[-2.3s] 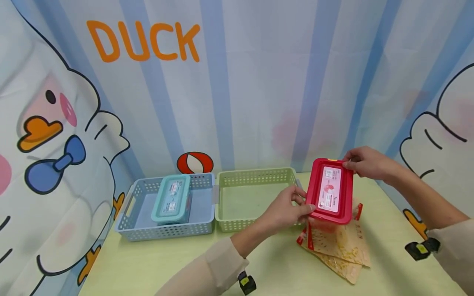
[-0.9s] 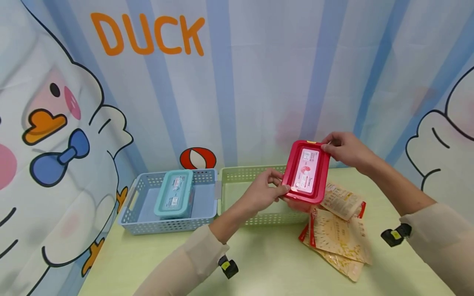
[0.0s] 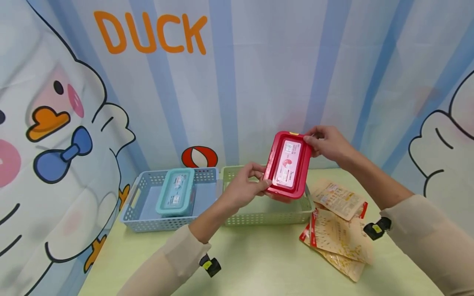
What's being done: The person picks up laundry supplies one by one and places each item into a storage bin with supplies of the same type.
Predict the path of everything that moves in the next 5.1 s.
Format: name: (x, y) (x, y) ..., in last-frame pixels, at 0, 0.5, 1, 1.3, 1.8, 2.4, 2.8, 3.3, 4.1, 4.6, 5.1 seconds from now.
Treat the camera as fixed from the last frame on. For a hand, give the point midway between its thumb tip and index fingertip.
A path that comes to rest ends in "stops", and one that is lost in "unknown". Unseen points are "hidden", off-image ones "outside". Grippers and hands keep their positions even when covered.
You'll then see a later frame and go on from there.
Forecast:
red-lidded plastic box: (287, 165) (280, 160) (273, 157) (265, 158) (253, 162) (238, 161) (229, 161) (219, 162) (209, 171) (207, 176) (204, 180)
left hand: (266, 174) (260, 172) (254, 169) (248, 170) (236, 172) (223, 172) (215, 173) (206, 173) (197, 180) (195, 183) (193, 189)
right hand: (298, 140) (293, 136) (285, 135) (277, 138) (266, 142) (251, 140) (243, 141) (234, 144) (224, 156) (223, 160) (220, 166)

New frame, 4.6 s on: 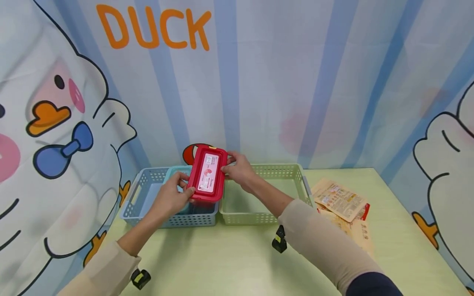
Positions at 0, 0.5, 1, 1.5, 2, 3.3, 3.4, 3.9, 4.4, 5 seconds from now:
red-lidded plastic box: (208, 174) (205, 178) (203, 185) (203, 188) stops
left hand: (196, 182) (194, 187) (193, 192) (192, 192) (194, 194) (196, 194) (195, 194) (193, 195) (197, 185) (221, 164)
right hand: (224, 159) (221, 165) (219, 170) (218, 174) (218, 175) (219, 176) (219, 177) (219, 178) (223, 183) (242, 174)

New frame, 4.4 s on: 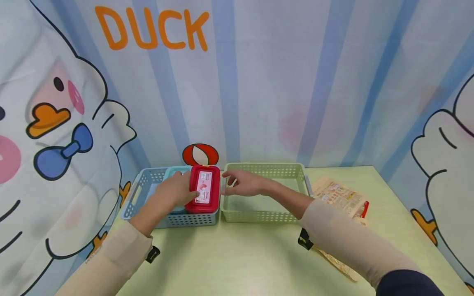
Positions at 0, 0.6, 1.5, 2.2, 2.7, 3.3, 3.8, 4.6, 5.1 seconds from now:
left hand: (197, 184) (220, 164) (233, 152) (241, 157) unknown
right hand: (223, 182) (241, 174) (273, 153) (284, 155) (295, 159) (310, 162) (321, 165) (334, 168) (336, 172)

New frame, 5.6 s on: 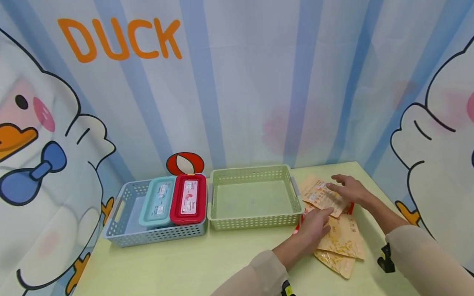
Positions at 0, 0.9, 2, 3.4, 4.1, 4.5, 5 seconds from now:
small beige printed pouch: (325, 197) (324, 196) (329, 193) (314, 177) (301, 176) (293, 173) (281, 170)
left hand: (322, 204) (322, 204) (324, 200) (301, 187) (284, 182) (274, 179) (261, 175)
right hand: (322, 178) (325, 181) (337, 179) (327, 166) (315, 165) (307, 164) (297, 165)

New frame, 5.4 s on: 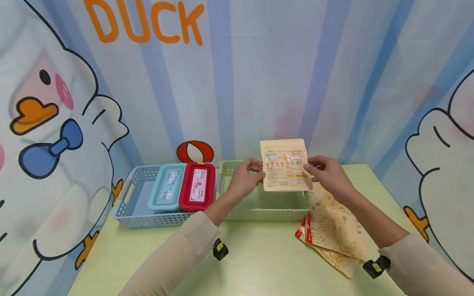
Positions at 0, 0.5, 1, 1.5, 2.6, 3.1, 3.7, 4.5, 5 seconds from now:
small beige printed pouch: (286, 165) (277, 165) (268, 166) (259, 168) (250, 180) (246, 185) (245, 188) (243, 190) (242, 193)
left hand: (262, 168) (253, 166) (245, 165) (239, 163) (237, 176) (239, 183) (241, 187) (242, 189) (244, 190)
right hand: (299, 162) (291, 162) (282, 163) (274, 165) (264, 176) (260, 180) (258, 182) (255, 183) (254, 186)

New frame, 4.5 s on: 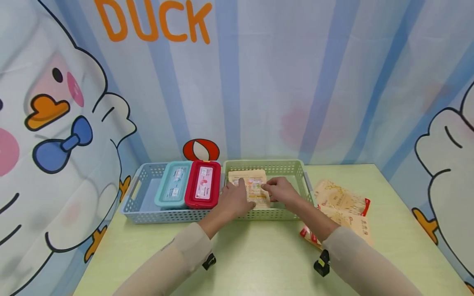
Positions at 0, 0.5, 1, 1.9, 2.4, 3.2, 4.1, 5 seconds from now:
left hand: (247, 188) (249, 188) (249, 188) (251, 189) (251, 189) (251, 190) (251, 188) (258, 182)
right hand: (260, 182) (259, 185) (258, 187) (259, 193) (258, 193) (258, 192) (257, 192) (264, 183)

